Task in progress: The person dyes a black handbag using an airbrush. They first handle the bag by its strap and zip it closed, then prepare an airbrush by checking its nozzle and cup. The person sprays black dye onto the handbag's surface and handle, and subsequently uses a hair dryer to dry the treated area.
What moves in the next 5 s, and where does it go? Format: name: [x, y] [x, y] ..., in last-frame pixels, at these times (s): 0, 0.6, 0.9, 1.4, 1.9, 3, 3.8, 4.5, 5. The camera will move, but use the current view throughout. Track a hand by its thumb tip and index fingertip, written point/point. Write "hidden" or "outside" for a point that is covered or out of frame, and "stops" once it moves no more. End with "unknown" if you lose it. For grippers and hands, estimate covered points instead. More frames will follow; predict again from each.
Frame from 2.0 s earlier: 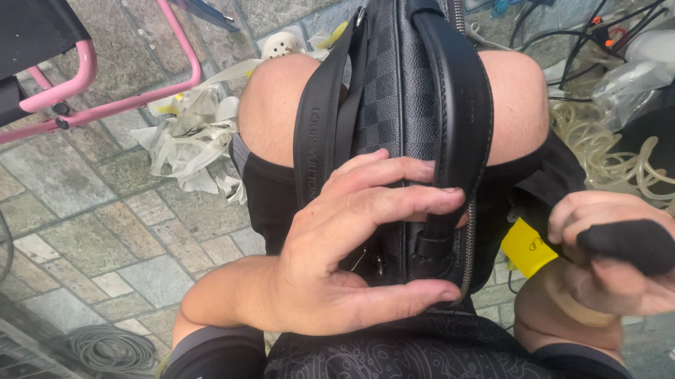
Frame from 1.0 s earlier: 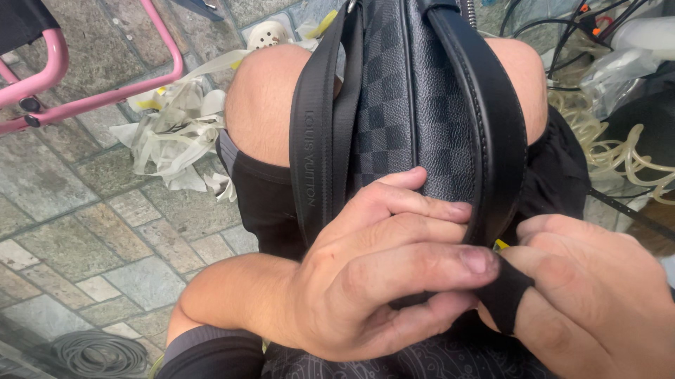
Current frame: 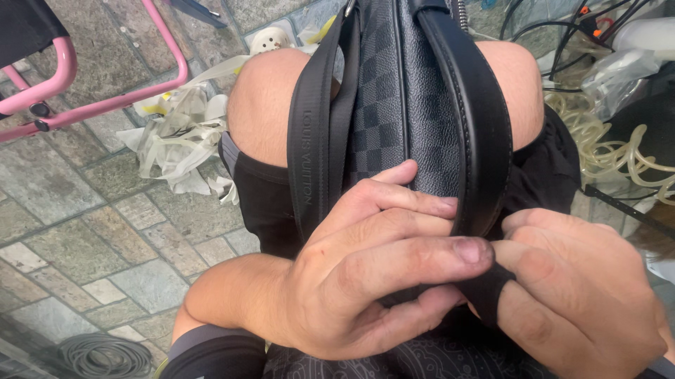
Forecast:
black checkered handbag: [417, 142] [414, 141] [411, 141] [407, 141] [403, 141] [394, 142] [408, 144] [418, 164] [417, 178]
black cloth: [485, 293] [473, 288] [476, 280] [477, 274] [478, 268] [515, 243] [528, 231] [547, 218] [574, 229]
left hand: [457, 292]/[466, 251] [447, 291]/[463, 249] [448, 293]/[459, 242] [444, 291]/[441, 234] [438, 295]/[417, 217] [412, 291]/[366, 181] [392, 141]/[442, 56] [417, 195]/[471, 149] [406, 227]/[454, 194]
right hand: [468, 298]/[491, 268] [469, 304]/[495, 275] [466, 288]/[495, 263] [454, 275]/[482, 250] [457, 282]/[479, 250] [468, 227]/[506, 222] [430, 295]/[522, 213] [441, 275]/[522, 201] [490, 279]/[550, 211]

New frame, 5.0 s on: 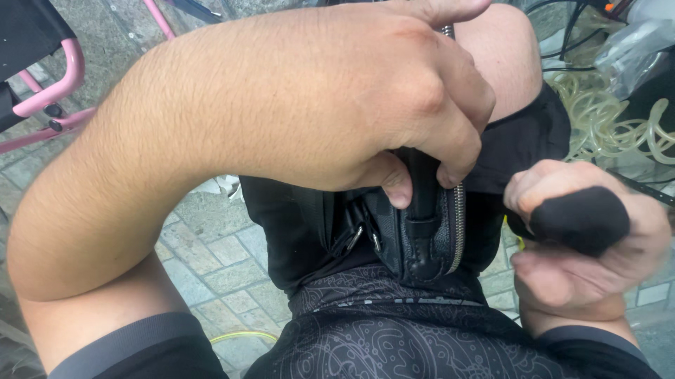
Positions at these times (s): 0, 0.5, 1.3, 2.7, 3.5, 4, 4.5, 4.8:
black checkered handbag: [411, 168] [410, 177] [405, 178] [406, 180] [408, 179] [403, 179] stops
black cloth: [578, 221] [457, 257] [441, 251] [442, 248] [441, 244] [466, 242] [440, 251] [444, 245]
left hand: [401, 220]/[450, 184] [409, 213]/[446, 180] [412, 214]/[445, 176] [414, 201]/[445, 179] [417, 195]/[450, 175] [405, 204]/[439, 180] [403, 208]/[445, 180] [410, 200]/[444, 179]
right hand: [489, 274]/[552, 203] [449, 274]/[464, 243] [444, 264]/[455, 240] [440, 271]/[449, 238] [439, 265]/[444, 233] [454, 269]/[466, 232] [449, 272]/[454, 244] [448, 265]/[450, 241]

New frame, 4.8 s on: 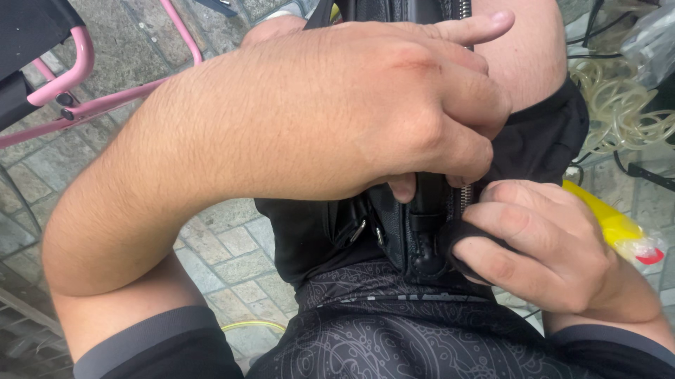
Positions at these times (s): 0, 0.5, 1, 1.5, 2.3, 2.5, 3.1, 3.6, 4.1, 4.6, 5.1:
black checkered handbag: [415, 179] [419, 180] [417, 179] [417, 179] [414, 179] [412, 180] [409, 206] [417, 205] [414, 212] stops
black cloth: [459, 244] [457, 234] [454, 234] [454, 253] [470, 248] [453, 253] [557, 262] [551, 257] [478, 265] [464, 268] [447, 256]
left hand: [423, 200]/[460, 178] [424, 198]/[453, 176] [421, 201]/[450, 178] [421, 200]/[454, 177] [416, 205]/[461, 181] [409, 206]/[449, 183] [404, 167]/[429, 173] [395, 178]/[434, 173] [414, 225]/[452, 186] [410, 232]/[453, 182] [424, 222]/[451, 184]
right hand: [463, 264]/[465, 241] [453, 255]/[452, 239] [451, 254]/[444, 236] [461, 276]/[476, 251] [471, 271]/[472, 234] [475, 277]/[471, 242] [511, 269]/[524, 265] [504, 240]/[523, 251] [484, 306]/[500, 263] [477, 292]/[479, 266] [460, 264]/[456, 257]

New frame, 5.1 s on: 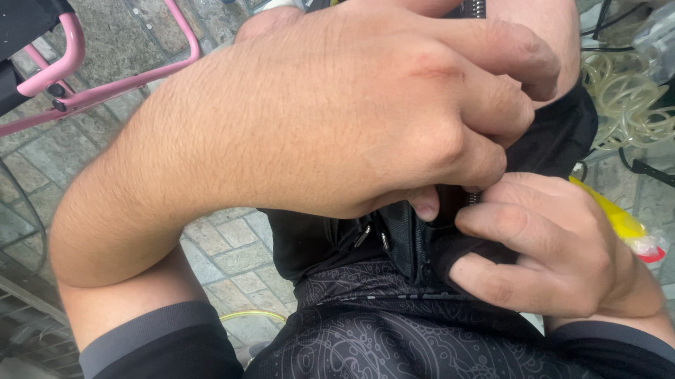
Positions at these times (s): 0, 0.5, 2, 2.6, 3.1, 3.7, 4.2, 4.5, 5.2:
black checkered handbag: [422, 211] [424, 211] [418, 196] [426, 197] [433, 165] [443, 158] [402, 104] [402, 112] [445, 170]
black cloth: [456, 255] [457, 248] [475, 249] [552, 242] hidden hidden hidden hidden [436, 40]
left hand: [435, 220]/[465, 180] [442, 211]/[467, 165] [429, 173]/[464, 157] [420, 196]/[465, 171] [444, 174]/[452, 135] [426, 202]/[484, 160] [337, 136]/outside [365, 190]/outside [350, 239]/[186, 195]
right hand: [469, 263]/[466, 256] [461, 259]/[456, 252] [480, 264]/[498, 249] [517, 246]/[533, 239] [576, 121]/[584, 125] [408, 301]/[551, 186] [414, 246]/[537, 158] [424, 243]/[543, 167] [617, 221]/[605, 98]

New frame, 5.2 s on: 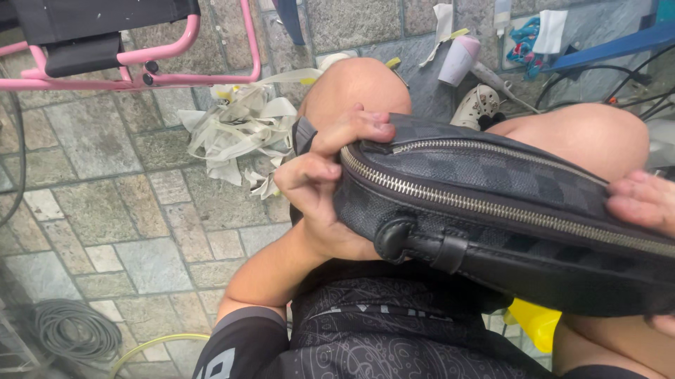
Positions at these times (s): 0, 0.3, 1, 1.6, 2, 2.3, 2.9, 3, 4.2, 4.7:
black checkered handbag: [496, 211] [499, 207] [519, 203] [499, 81] outside outside outside outside hidden hidden
translucent coiled air hose: [668, 185] [668, 185] [668, 185] [668, 185] [668, 185] [668, 185] [668, 185] [668, 185] hidden outside
left hand: [421, 240]/[336, 166] [424, 233]/[358, 137] [410, 232]/[384, 127] [475, 149]/[411, 20] outside outside unknown
right hand: [619, 294]/[618, 192] [605, 302]/[607, 196] outside outside unknown

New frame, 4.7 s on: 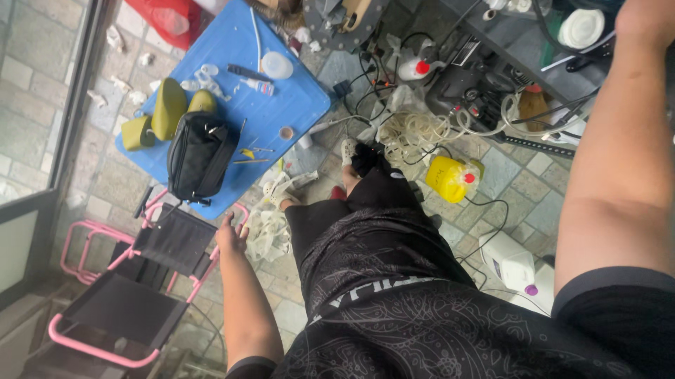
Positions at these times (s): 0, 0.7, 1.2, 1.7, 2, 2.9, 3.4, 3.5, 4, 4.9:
metal airbrush spray gun with cup: [595, 58] [543, 28] [262, 184] [201, 346] [204, 344] [189, 343] [187, 356] [187, 352] [189, 355] [178, 366]
round metal cup lid: hidden outside [253, 138] outside outside outside outside outside outside outside
translucent coiled air hose: [422, 128] [411, 113] [366, 120] [389, 224] [378, 211] [352, 177] [334, 188] [332, 187] [319, 198] [307, 208]
left hand: [228, 199]/[222, 204] [230, 212]/[221, 215] [161, 268]/[145, 253] outside outside outside outside outside outside outside
right hand: [619, 8]/outside [511, 68]/[519, 38] [288, 233]/[249, 216] [203, 363]/[185, 363] [198, 360]/[185, 358] [182, 354]/[178, 350] [165, 373]/[162, 369] [169, 372]/[165, 369] [176, 376]/[171, 374] outside

